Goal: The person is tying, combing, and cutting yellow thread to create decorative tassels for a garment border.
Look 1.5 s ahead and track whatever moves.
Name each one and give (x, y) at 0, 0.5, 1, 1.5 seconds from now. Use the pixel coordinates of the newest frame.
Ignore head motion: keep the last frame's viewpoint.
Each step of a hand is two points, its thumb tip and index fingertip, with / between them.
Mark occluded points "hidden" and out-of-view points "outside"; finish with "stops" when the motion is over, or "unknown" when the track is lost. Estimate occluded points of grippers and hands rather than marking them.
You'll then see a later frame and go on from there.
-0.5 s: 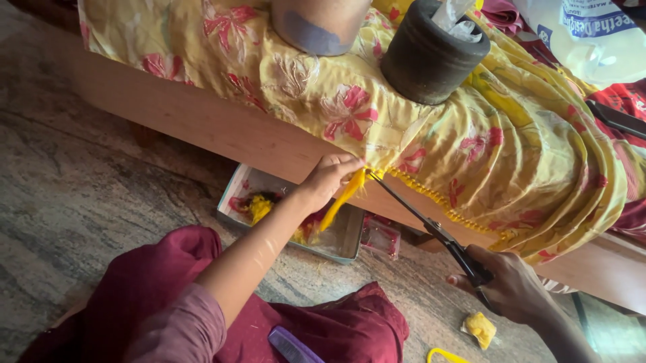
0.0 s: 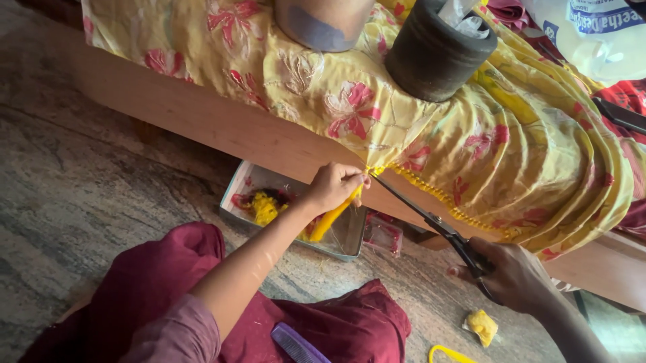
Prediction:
black-handled scissors: (444, 229) (433, 217) stops
right hand: (449, 271)/(475, 262) (441, 255)/(460, 242) (436, 252)/(457, 242) (435, 257)/(459, 243)

